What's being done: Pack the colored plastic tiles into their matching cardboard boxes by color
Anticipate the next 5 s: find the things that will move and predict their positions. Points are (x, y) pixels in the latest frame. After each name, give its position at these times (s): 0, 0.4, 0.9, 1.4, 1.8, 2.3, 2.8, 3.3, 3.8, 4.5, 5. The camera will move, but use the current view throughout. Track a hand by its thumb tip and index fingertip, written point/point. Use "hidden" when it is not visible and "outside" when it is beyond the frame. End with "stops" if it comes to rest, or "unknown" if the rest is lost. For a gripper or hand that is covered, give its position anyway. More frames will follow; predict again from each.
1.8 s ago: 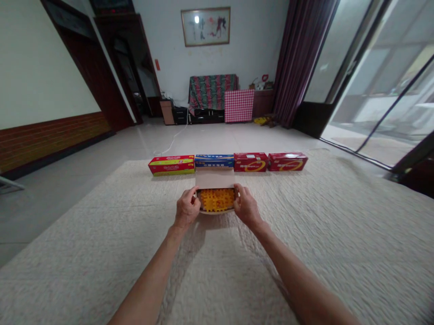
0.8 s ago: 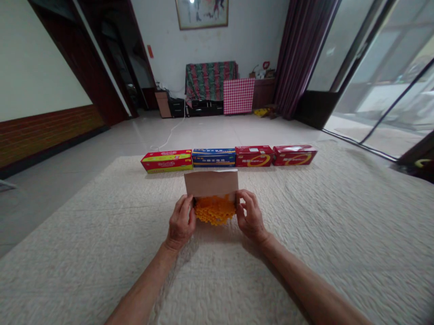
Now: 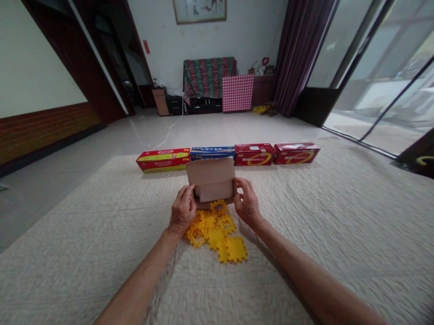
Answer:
white and red cardboard box: (213, 185) (214, 179) (277, 221) (289, 239) (288, 237) (288, 236) (294, 239) (294, 240) (297, 240) (291, 238) (297, 244)
left hand: (189, 199)/(194, 185) (189, 191)/(194, 174) (242, 225)/(248, 207) (256, 234)/(261, 216) (256, 234)/(261, 216) (257, 234)/(260, 216) (257, 235)/(261, 218) (255, 231)/(259, 213) (246, 218)/(242, 208) (258, 221)/(254, 204) (260, 225)/(252, 210)
right hand: (239, 195)/(233, 181) (242, 185)/(236, 169) (312, 217)/(298, 199) (304, 238)/(297, 240) (293, 240)/(286, 242) (294, 237)/(285, 233) (291, 251)/(277, 245) (306, 237)/(290, 235) (368, 230)/(350, 222) (316, 223)/(318, 200) (340, 234)/(327, 222)

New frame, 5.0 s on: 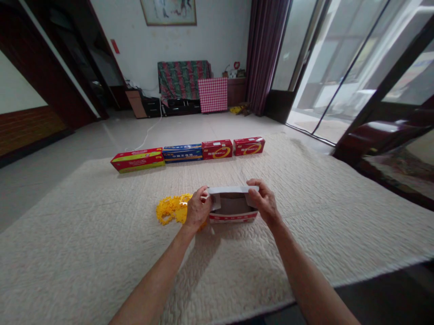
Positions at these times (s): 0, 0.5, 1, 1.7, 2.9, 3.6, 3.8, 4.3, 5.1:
white and red cardboard box: (232, 204) (232, 208) (231, 208) (245, 197) (312, 171) stops
bunch of yellow plastic tiles: (174, 209) (174, 209) (174, 209) (174, 209) (174, 209) (174, 209) (174, 209) (175, 208) (135, 205)
red cardboard box with gold swoosh: (249, 146) (249, 146) (249, 146) (249, 146) (249, 146) (248, 154) (243, 168) (232, 189) (194, 194)
left hand: (211, 197)/(208, 188) (213, 205)/(218, 199) (215, 209)/(219, 206) (206, 204)/(209, 199) (227, 180)/(230, 175) (228, 180)/(229, 175) (222, 181)/(223, 176) (206, 223)/(207, 214) (162, 193)/(164, 190)
right hand: (249, 190)/(248, 186) (245, 201)/(246, 197) (244, 210)/(245, 206) (262, 205)/(257, 194) (254, 151)/(250, 147) (251, 154)/(249, 155) (248, 170)/(246, 171) (237, 190)/(235, 192) (197, 196)/(197, 199)

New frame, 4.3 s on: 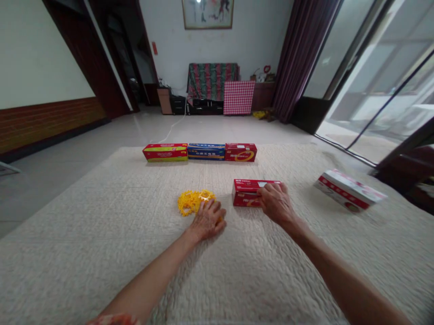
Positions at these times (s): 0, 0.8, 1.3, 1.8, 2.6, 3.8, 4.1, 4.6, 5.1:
bunch of yellow plastic tiles: (195, 202) (159, 192) (162, 190) stops
red cardboard box with gold swoosh: (255, 193) (216, 192) (218, 192) stops
left hand: (224, 222)/(226, 214) (185, 186)/(186, 183) (206, 192)/(202, 179) (207, 193)/(196, 178) (207, 194)/(200, 176) (206, 187)/(210, 180) (196, 181)/(202, 178) (197, 183)/(201, 177) (196, 188)/(200, 178)
right hand: (261, 196)/(258, 198) (219, 194)/(218, 197) (231, 191)/(228, 185) (228, 186)/(227, 184) (231, 172)/(233, 176) (234, 182)/(233, 166) (246, 179)/(241, 172) (243, 181)/(240, 176) (244, 186)/(237, 177)

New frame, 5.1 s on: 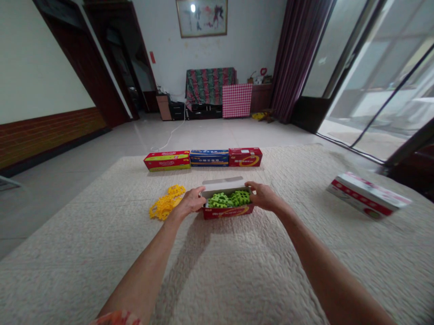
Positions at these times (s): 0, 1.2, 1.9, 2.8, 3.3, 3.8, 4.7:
red cardboard box with gold swoosh: (228, 203) (203, 181) (206, 174) (242, 201) (251, 224) (247, 223) (248, 222)
bunch of green plastic tiles: (229, 200) (198, 187) (205, 242) stops
left hand: (202, 199)/(205, 188) (181, 184)/(182, 175) (184, 177)/(187, 170) (211, 196)/(216, 189) (218, 216)/(224, 207) stops
right hand: (254, 195)/(245, 185) (225, 192)/(222, 179) (228, 185)/(224, 172) (272, 196)/(266, 186) (283, 220)/(275, 207) (272, 219)/(271, 226) (267, 216)/(264, 217)

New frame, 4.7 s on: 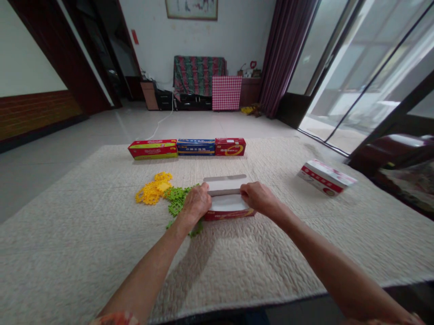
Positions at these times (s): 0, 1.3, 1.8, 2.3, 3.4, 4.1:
right hand: (244, 194)/(242, 197) (245, 209)/(237, 210) unknown

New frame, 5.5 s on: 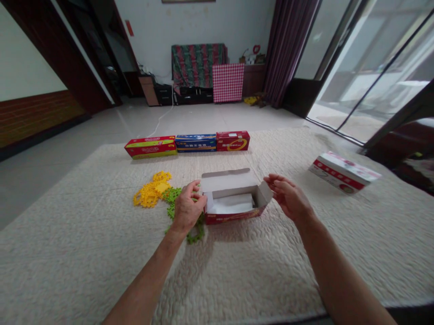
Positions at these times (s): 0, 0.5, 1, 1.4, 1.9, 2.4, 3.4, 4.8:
bunch of yellow plastic tiles: (152, 190) (152, 190) (152, 190) (152, 190) (152, 190) (152, 190) (152, 190) (137, 195)
red cardboard box with gold swoosh: (232, 201) (232, 201) (235, 208) (234, 208) (232, 206) (232, 207) (245, 196) (242, 186)
bunch of green plastic tiles: (173, 204) (173, 204) (173, 204) (173, 204) (173, 204) (173, 204) (173, 204) (148, 205)
left hand: (203, 196)/(199, 183) (203, 196)/(196, 173) (203, 201)/(208, 193) (205, 208)/(210, 197) (205, 201)/(211, 196) (207, 211)/(212, 205) (193, 200)/(197, 190) (177, 213)/(181, 211)
right hand: (272, 182)/(268, 178) (255, 191)/(254, 173) (259, 194)/(256, 187) (258, 196)/(255, 191) (257, 198)/(254, 193) (256, 204)/(256, 201) (260, 200)/(260, 194) (256, 189)/(253, 184)

